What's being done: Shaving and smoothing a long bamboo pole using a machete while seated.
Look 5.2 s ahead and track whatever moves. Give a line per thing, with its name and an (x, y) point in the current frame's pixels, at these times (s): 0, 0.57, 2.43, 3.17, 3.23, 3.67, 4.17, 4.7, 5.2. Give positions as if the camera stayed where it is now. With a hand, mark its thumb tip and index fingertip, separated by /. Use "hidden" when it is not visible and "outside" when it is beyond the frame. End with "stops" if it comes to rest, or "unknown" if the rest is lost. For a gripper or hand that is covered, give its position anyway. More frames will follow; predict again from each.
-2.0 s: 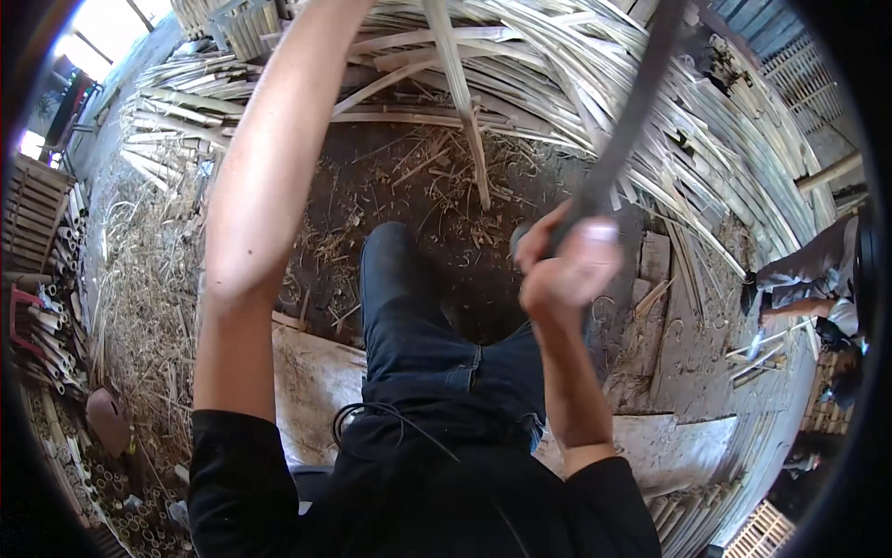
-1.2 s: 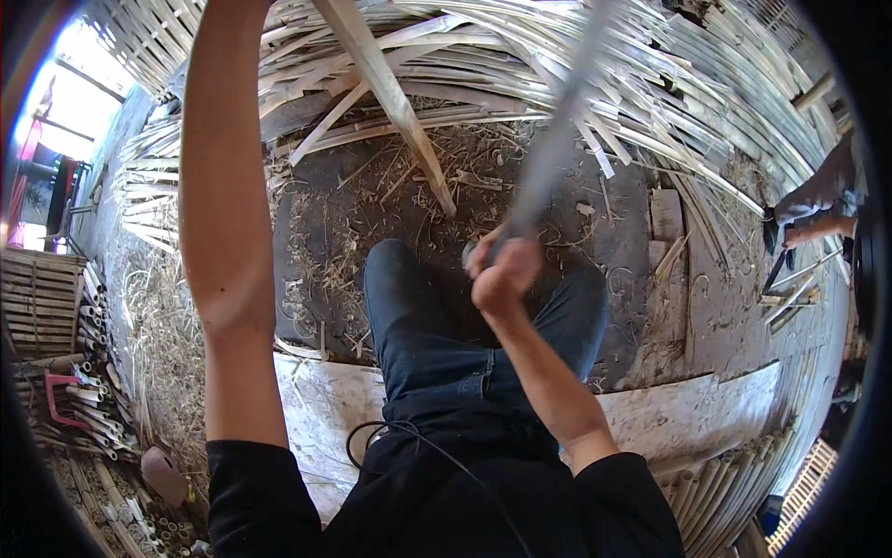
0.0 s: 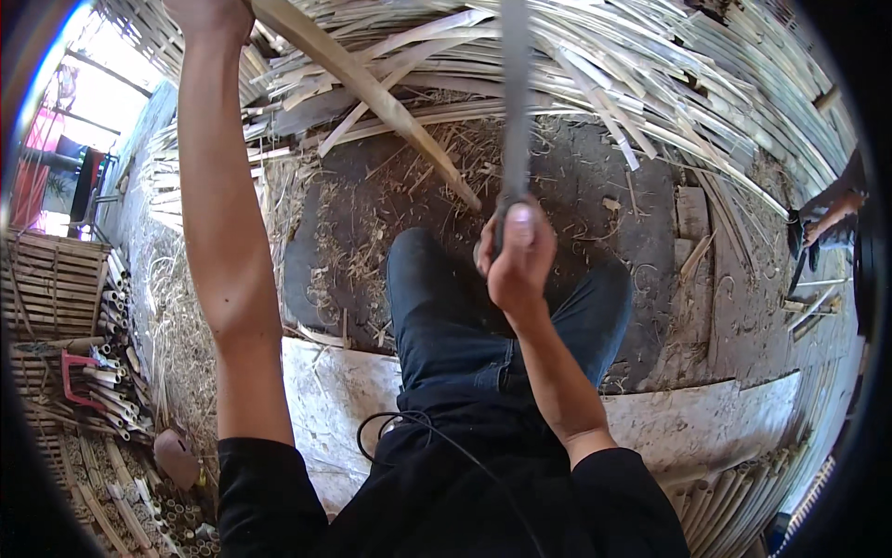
machete with dark handle: (517, 119) (507, 185) (493, 239) (516, 140) (536, 127) (482, 214) (489, 128) (513, 132) (492, 227)
long pale split bamboo slat: (314, 39) (307, 46) (333, 106) (281, 67) (283, 66) (310, 47) (300, 55) (318, 61) (345, 60)
right hand: (511, 207)/(491, 226) (515, 223)/(514, 234) (504, 253)/(505, 277) (528, 223)/(502, 241) (542, 213)/(508, 231) (492, 238)/(488, 255) (497, 214)/(477, 224) (522, 197)/(523, 186) (498, 257)/(502, 245)

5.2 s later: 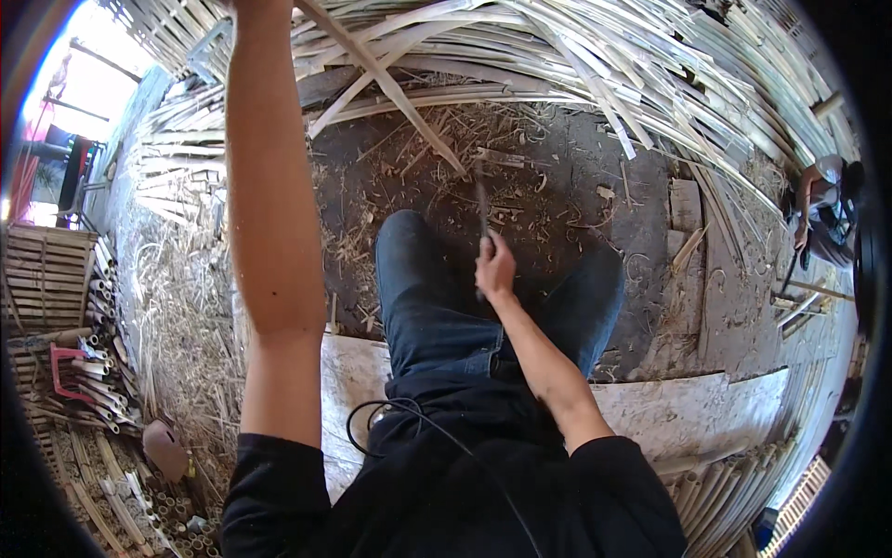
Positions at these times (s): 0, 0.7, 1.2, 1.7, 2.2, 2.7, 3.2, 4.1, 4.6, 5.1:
machete with dark handle: (482, 209) (471, 180) (530, 116) (492, 167) (475, 210) (584, 106) (535, 110) (536, 109) (528, 109) (457, 154)
long pale split bamboo slat: (339, 33) (329, 31) (296, 42) (276, 64) (328, 40) hidden hidden outside outside (322, 2)
right hand: (489, 239)/(493, 228) (468, 225)/(471, 212) (502, 211)/(503, 185) (503, 214)/(502, 206) (481, 239)/(485, 233) (577, 178)/(567, 153) (541, 193)/(536, 171) (518, 240)/(519, 216) (491, 260)/(493, 237) (482, 251)/(483, 233)

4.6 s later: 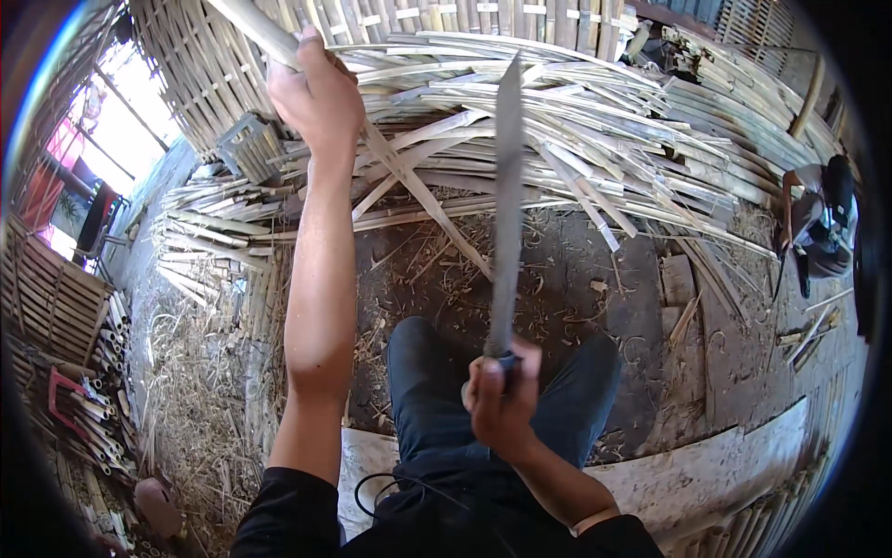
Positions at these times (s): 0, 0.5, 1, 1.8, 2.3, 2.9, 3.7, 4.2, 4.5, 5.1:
machete with dark handle: (507, 230) (453, 271) (482, 280) (504, 249) (528, 224) (489, 270) (472, 335) (520, 347) stops
long pale split bamboo slat: (365, 133) (339, 146) (343, 163) (354, 130) (395, 127) (376, 127) (337, 121) (288, 173) (285, 183) (337, 138)
left hand: (312, 33)/(325, 60) (281, 62)/(295, 82) (276, 91)/(289, 105) (313, 23)/(328, 43) (378, 5)/(384, 28) (373, 5)/(386, 34) (349, 9)/(352, 31) (290, 159)/(284, 139) (307, 180)/(286, 162) (303, 117)/(323, 107)
right hand: (482, 357)/(484, 338) (475, 350)/(477, 336) (484, 342)/(492, 331) (502, 354)/(503, 343) (501, 363)/(506, 343) (496, 341)/(491, 340) (471, 361)/(471, 364) (522, 365)/(521, 369) (523, 363)/(523, 368) (529, 365)/(528, 370)

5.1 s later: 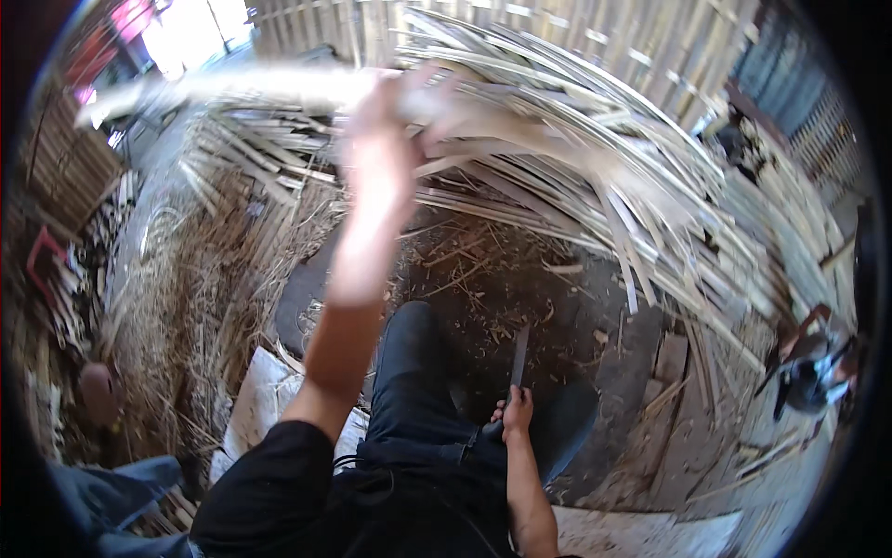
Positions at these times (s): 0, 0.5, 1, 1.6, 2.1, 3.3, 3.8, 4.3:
machete with dark handle: (519, 368) (519, 367) (520, 360) (515, 364) (516, 365) (512, 352) stops
long pale split bamboo slat: (411, 100) (486, 130) stops
long pale split bamboo slat: (453, 204) (453, 204) (453, 204) (453, 204) (473, 211) (409, 156) (412, 148) (426, 110)
left hand: (405, 68)/(425, 66) (536, 255)/(529, 234) (469, 228)/(457, 212) (467, 224)/(464, 208) (478, 227)/(466, 209) (418, 164)/(419, 179) (413, 183)/(402, 128) (430, 18)/(440, 21)

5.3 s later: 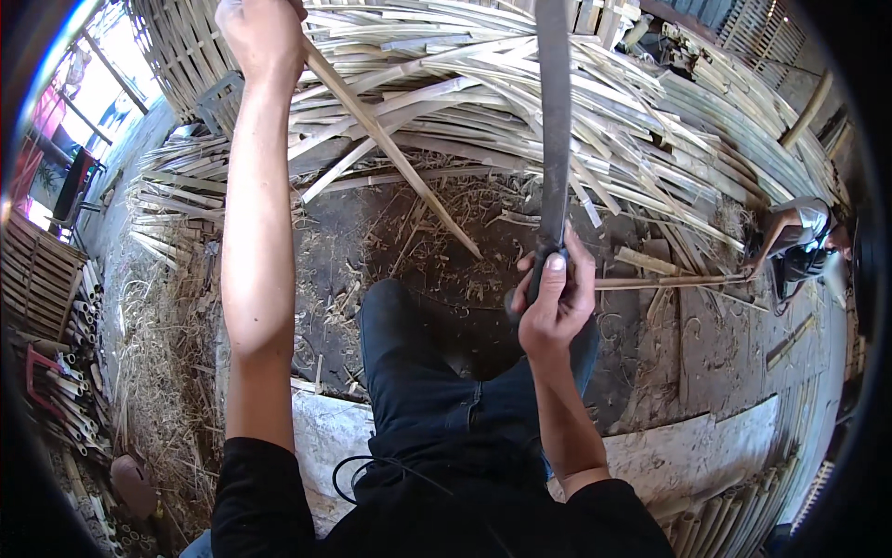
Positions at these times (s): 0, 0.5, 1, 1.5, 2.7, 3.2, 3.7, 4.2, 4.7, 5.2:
machete with dark handle: (556, 146) (533, 160) (459, 260) (613, 171) (592, 184) (534, 170) (495, 175) (453, 222) (459, 287) (595, 161)
long pale split bamboo slat: (323, 73) (337, 79) (385, 59) (431, 77) (411, 76) (353, 67) (397, 74) (355, 80) (371, 92) (347, 91)
right hand: (547, 263)/(556, 228) (540, 253)/(539, 228) (476, 296)/(480, 281) (550, 280)/(552, 252) (548, 275)/(537, 254) (541, 246)/(534, 228) (510, 244)/(498, 248) (484, 267)/(481, 278) (474, 305)/(476, 300) (533, 251)/(527, 223)

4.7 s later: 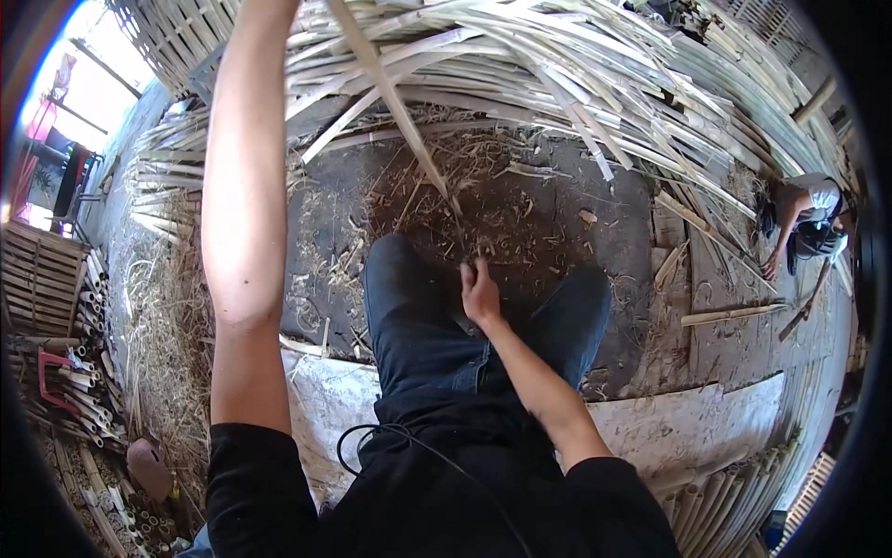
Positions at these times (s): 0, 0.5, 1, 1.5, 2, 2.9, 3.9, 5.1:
machete with dark handle: (463, 240) (601, 98) (475, 134) (466, 207) (459, 254) (527, 162) (526, 214) (512, 241)
long pale split bamboo slat: (355, 35) (333, 41) (346, 12) (314, 26) (315, 35) (246, 68) (256, 179) (380, 140)
right hand: (479, 259)/(481, 253) (538, 193)/(530, 165) (489, 195)/(482, 202) (470, 245)/(473, 248) (459, 266)/(465, 267) (513, 233)/(495, 241) (520, 252)/(517, 263) (500, 269)/(508, 275)

